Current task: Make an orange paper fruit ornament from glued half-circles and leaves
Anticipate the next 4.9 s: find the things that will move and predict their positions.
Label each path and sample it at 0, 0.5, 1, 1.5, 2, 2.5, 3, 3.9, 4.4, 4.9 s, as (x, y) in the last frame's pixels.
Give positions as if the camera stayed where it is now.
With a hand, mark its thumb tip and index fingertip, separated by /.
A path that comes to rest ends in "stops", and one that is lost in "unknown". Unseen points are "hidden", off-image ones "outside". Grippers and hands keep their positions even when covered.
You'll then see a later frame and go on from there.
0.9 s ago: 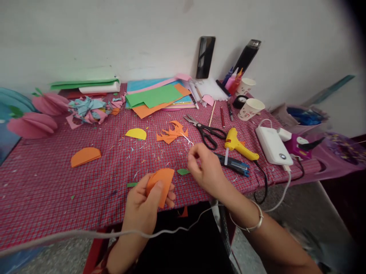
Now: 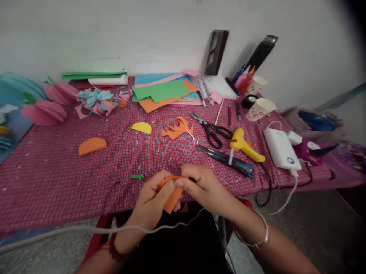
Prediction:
stack of orange paper half-circles: (172, 192) (170, 188) (147, 172) (159, 175) (166, 184) (165, 181) (159, 178) (161, 180) stops
yellow hot glue gun: (241, 142) (241, 142) (241, 142) (241, 140) (238, 142) (246, 170) (220, 188) (216, 195) (218, 195) (219, 196)
left hand: (177, 179)/(179, 189) (169, 179)/(174, 190) (155, 164)/(150, 166) (168, 170)/(164, 173) (165, 166)/(173, 179) (177, 177)/(173, 177) (173, 177)/(170, 179) (173, 179)/(174, 181) stops
right hand: (174, 180)/(191, 189) (179, 183)/(184, 190) (204, 161)/(209, 169) (245, 133)/(248, 135) (243, 151)/(244, 143) (231, 185)/(222, 176) (209, 201)/(203, 192) (202, 205)/(207, 200) (202, 202)/(208, 199) (204, 203)/(211, 201)

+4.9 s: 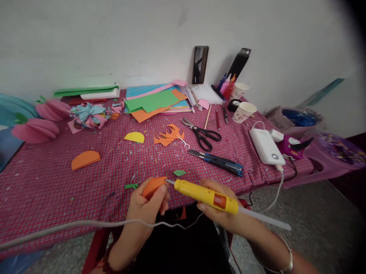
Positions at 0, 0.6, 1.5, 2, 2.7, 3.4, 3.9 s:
stack of orange paper half-circles: (154, 187) (153, 186) (161, 186) (157, 182) (162, 188) (162, 192) (162, 193)
green paper leaf: (180, 173) (180, 173) (180, 173) (180, 173) (176, 165) (170, 171) (169, 171)
yellow hot glue gun: (208, 196) (211, 192) (221, 137) stops
left hand: (168, 184)/(166, 187) (168, 184)/(167, 187) (168, 185)/(161, 181) (162, 179)/(154, 181) (167, 183)/(158, 189) (169, 185)/(160, 188) (170, 187)/(161, 189)
right hand: (196, 205)/(203, 203) (199, 201)/(201, 198) (226, 140)/(220, 135) (186, 167)/(186, 170) (175, 164)/(178, 163) (169, 172)/(174, 170) (169, 172)/(174, 170)

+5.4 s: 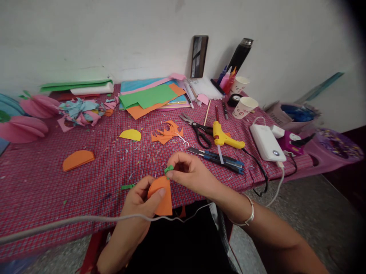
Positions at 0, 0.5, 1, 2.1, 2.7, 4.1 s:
stack of orange paper half-circles: (162, 195) (162, 195) (160, 194) (116, 182) (143, 191) (143, 190)
green paper leaf: (169, 170) (168, 169) (167, 169) (127, 157) (155, 161) (155, 167)
left hand: (169, 188)/(158, 193) (169, 189)/(158, 194) (168, 188)/(157, 193) (124, 176)/(115, 175) (150, 184)/(145, 182) (153, 184)/(149, 181)
right hand: (165, 176)/(172, 172) (165, 175)/(172, 171) (175, 157)/(175, 162) (181, 140)/(181, 141) (151, 162)/(162, 163) (152, 169)/(159, 168)

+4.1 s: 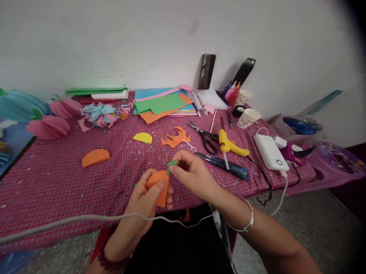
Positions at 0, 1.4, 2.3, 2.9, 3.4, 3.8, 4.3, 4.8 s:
stack of orange paper half-circles: (159, 186) (157, 184) (83, 172) (126, 159) (155, 165) (164, 182) (175, 222) (174, 225)
green paper leaf: (171, 165) (167, 163) (99, 147) (137, 136) (165, 145) (171, 160) (178, 198) (176, 205)
thin wooden stick: (213, 121) (213, 121) (213, 121) (213, 121) (209, 132) (205, 144) (197, 168) (179, 186)
left hand: (168, 182)/(163, 179) (166, 179)/(160, 178) (101, 171)/(98, 170) (137, 156)/(136, 157) (163, 160)/(158, 161) (171, 176)/(167, 177) (182, 215)/(180, 213) (180, 218)/(179, 214)
right hand: (169, 167)/(175, 167) (177, 155)/(179, 160) (140, 183)/(141, 184) (210, 126)/(209, 129) (207, 122)/(211, 119) unknown

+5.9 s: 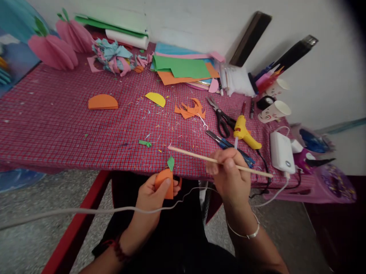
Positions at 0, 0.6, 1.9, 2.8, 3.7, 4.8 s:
stack of orange paper half-circles: (165, 182) (165, 181) (165, 182) (169, 187) (173, 190) (186, 198)
green paper leaf: (171, 163) (171, 162) (172, 165) (174, 166) (186, 181) (198, 165)
thin wooden stick: (221, 162) (227, 172) (226, 174) (228, 161) (203, 175) (207, 169)
left hand: (174, 177)/(171, 177) (173, 177)/(171, 178) (172, 177)/(172, 178) (177, 182)/(176, 183) (181, 189)/(182, 188) (198, 181)/(204, 202)
right hand: (227, 159)/(218, 163) (231, 163)/(213, 175) (226, 167)/(210, 178) (245, 150)/(230, 164) (188, 180)/(191, 183) (201, 186)/(198, 186)

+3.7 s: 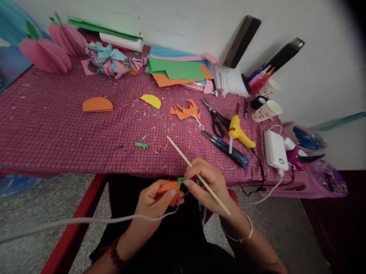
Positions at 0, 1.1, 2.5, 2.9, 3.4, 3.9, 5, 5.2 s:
stack of orange paper half-circles: (170, 191) (181, 197) (167, 146) (171, 151) (174, 154) (174, 158) stops
green paper leaf: (182, 181) (192, 165) (163, 122) (172, 130) (171, 128) (173, 132) stops
yellow hot glue gun: (237, 130) (237, 130) (237, 130) (237, 128) (237, 176) (219, 178) stops
thin wooden stick: (198, 175) (200, 169) (188, 132) stops
left hand: (177, 190)/(179, 188) (192, 181)/(199, 201) (170, 145)/(171, 145) (175, 152)/(178, 157) (174, 150)/(180, 167) (178, 155)/(180, 172) (177, 156)/(179, 175) (177, 157)/(179, 174)
right hand: (184, 180)/(187, 183) (195, 186)/(193, 186) (241, 138)/(240, 129) (242, 134)/(241, 130) (218, 178)/(219, 173) (198, 184)/(203, 178) (199, 184)/(204, 179) (200, 183)/(206, 181)

